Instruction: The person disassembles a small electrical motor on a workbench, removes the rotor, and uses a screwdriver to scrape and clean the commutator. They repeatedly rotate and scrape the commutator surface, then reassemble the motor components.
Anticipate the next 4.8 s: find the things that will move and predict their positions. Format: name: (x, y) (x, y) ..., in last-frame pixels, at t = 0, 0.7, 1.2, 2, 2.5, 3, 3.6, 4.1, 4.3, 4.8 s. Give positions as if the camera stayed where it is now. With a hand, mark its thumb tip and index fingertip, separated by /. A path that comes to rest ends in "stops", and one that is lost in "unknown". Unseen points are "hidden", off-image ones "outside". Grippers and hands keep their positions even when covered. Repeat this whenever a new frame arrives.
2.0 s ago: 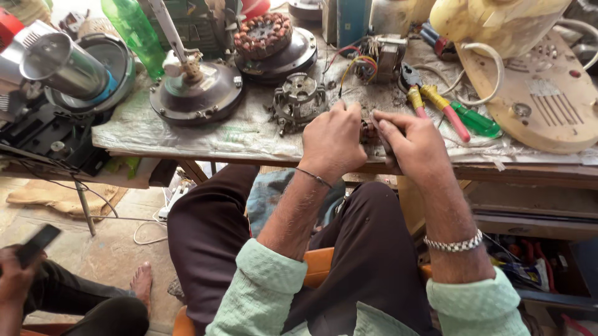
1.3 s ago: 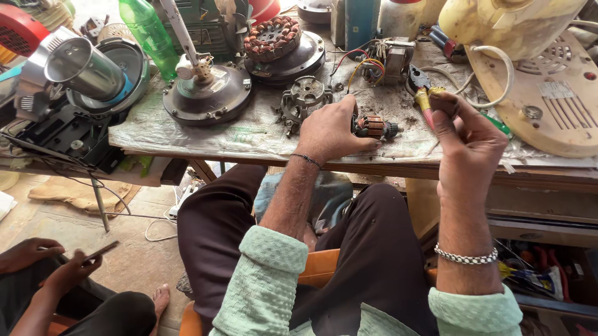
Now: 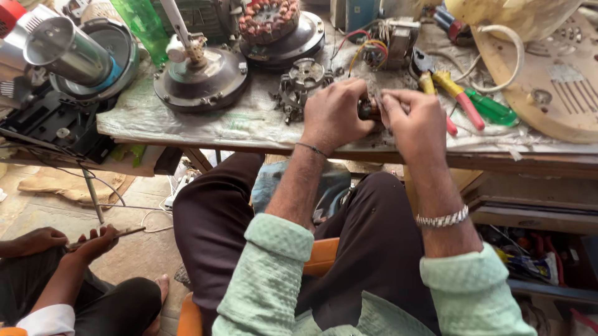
flat brown abrasive block: (379, 107) (380, 114) (377, 103) (379, 112) (377, 104) (384, 117) (421, 95) (394, 93) (395, 95) (384, 108)
left hand: (371, 118)/(362, 99) (372, 115)/(359, 102) (379, 122)/(361, 101) (378, 131)/(364, 102) (368, 128)/(360, 100) (379, 127)/(360, 104) stops
right hand: (384, 94)/(381, 89) (384, 95)/(383, 89) (379, 93)/(380, 93) (383, 98)/(383, 96) (380, 95)/(379, 98) (394, 107)/(390, 101) (415, 103)/(423, 95) (392, 93)/(396, 75) (399, 89)/(401, 70) (387, 95)/(388, 83)

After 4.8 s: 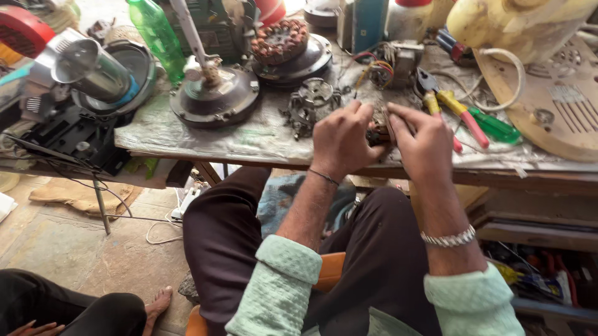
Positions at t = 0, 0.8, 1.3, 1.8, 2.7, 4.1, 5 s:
flat brown abrasive block: (389, 126) (388, 128) (385, 123) (381, 134) (379, 117) (381, 131) (383, 129)
left hand: (384, 143)/(368, 116) (383, 141)/(364, 119) (381, 139)/(360, 123) (378, 131)/(360, 116) (368, 140)/(355, 115) (386, 136)/(361, 116) (382, 135)/(358, 117)
right hand: (392, 113)/(392, 102) (388, 115)/(389, 106) (384, 115)/(383, 106) (380, 119)/(381, 106) (379, 109)/(381, 102) (377, 117)/(379, 105) (381, 120)/(381, 109)

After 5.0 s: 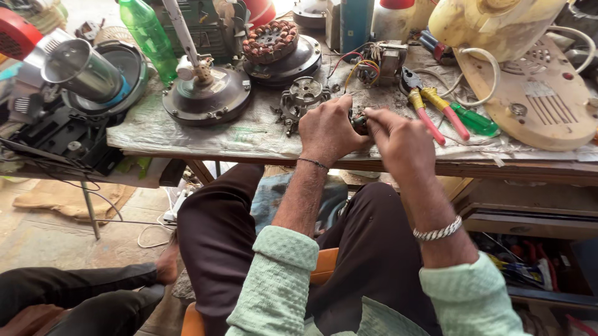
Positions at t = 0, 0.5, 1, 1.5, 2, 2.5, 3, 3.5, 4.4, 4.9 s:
flat brown abrasive block: (370, 127) (371, 123) hidden hidden hidden hidden hidden (409, 97) (436, 92) (388, 114)
right hand: (368, 118)/(368, 108) (368, 113)/(367, 102) (361, 108)/(360, 98) (362, 111)/(363, 102) (368, 117)/(366, 105) (363, 111)/(362, 102) (359, 105)/(360, 98) (414, 91)/(418, 72) (455, 88)/(434, 75) (388, 111)/(391, 92)

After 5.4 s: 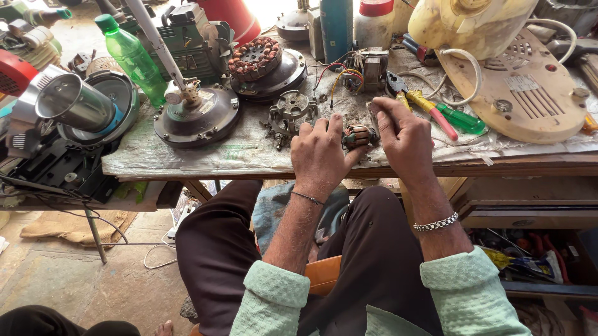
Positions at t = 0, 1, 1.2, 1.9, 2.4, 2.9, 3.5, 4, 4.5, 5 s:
copper-wound motor rotor: (351, 137) (347, 133) (347, 132) (340, 128) (345, 127) stops
flat brown abrasive block: (377, 116) (361, 114) (359, 111) (348, 106) (354, 119) (361, 125) (356, 110) (355, 118) (358, 126) (358, 125)
left hand: (364, 153)/(336, 116) (354, 147)/(330, 115) (356, 144)/(332, 115) (345, 143)/(327, 116) stops
right hand: (380, 112)/(376, 102) (357, 114)/(364, 93) (358, 115)/(362, 97) (349, 116)/(351, 94) (355, 119)/(359, 97) (359, 120)/(363, 103) (356, 106)/(360, 96) (355, 108)/(357, 100) (360, 116)/(362, 109) (357, 121)/(359, 105)

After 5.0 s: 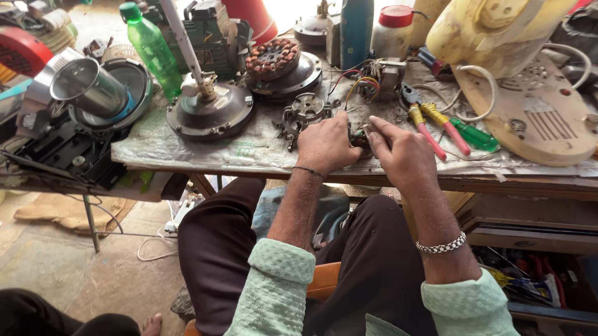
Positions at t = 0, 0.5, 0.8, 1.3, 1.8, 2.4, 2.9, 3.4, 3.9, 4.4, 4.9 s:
copper-wound motor rotor: (356, 136) (355, 136) (354, 136) (351, 136) (361, 138) (362, 147) (366, 149) (356, 143) stops
flat brown abrasive block: (369, 133) (369, 140) (364, 140) (356, 141) (396, 121) (397, 122) (397, 122) (383, 125) (372, 124) (366, 121) (364, 118)
left hand: (356, 150)/(339, 126) (356, 149)/(337, 125) (355, 151)/(336, 126) (355, 143)/(337, 126) (362, 153)/(347, 114) (371, 162)/(354, 129) (371, 164)/(360, 134) (363, 155)/(348, 117) (370, 150)/(346, 119) (366, 146)/(341, 124) (373, 146)/(344, 124)
right hand: (368, 129)/(372, 114) (367, 134)/(365, 123) (364, 132)/(359, 121) (357, 139)/(355, 130) (397, 118)/(396, 105) (393, 118)/(405, 99) (391, 121)/(404, 102) (377, 129)/(389, 106) (367, 128)/(375, 107) (364, 123)/(371, 105) (365, 118)/(371, 104)

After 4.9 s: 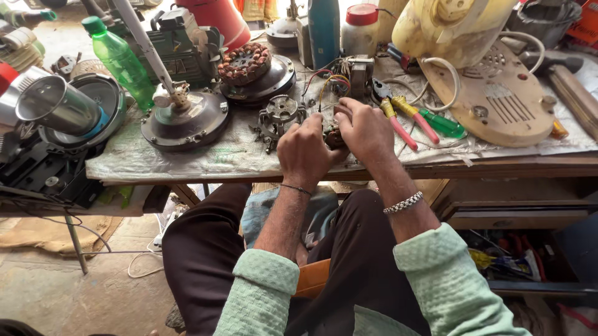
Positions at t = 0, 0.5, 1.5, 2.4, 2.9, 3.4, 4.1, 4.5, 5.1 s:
flat brown abrasive block: (338, 116) (338, 126) (344, 115) (337, 113) (334, 114) (342, 116) (346, 122) (341, 131) (382, 116)
left hand: (350, 142)/(320, 124) (354, 143)/(322, 121) (344, 141)/(322, 123) (344, 142)/(321, 125) (344, 134)/(321, 122) (353, 140)/(322, 121) (346, 133)/(321, 124) (349, 134)/(320, 122) (355, 146)/(314, 111)
right hand: (339, 116)/(344, 102) (340, 123)/(344, 109) (343, 115)/(349, 101) (337, 113)/(341, 99) (332, 117)/(338, 99) (340, 117)/(344, 102) (345, 128)/(351, 111) (342, 132)/(347, 114) (392, 112)/(386, 99)

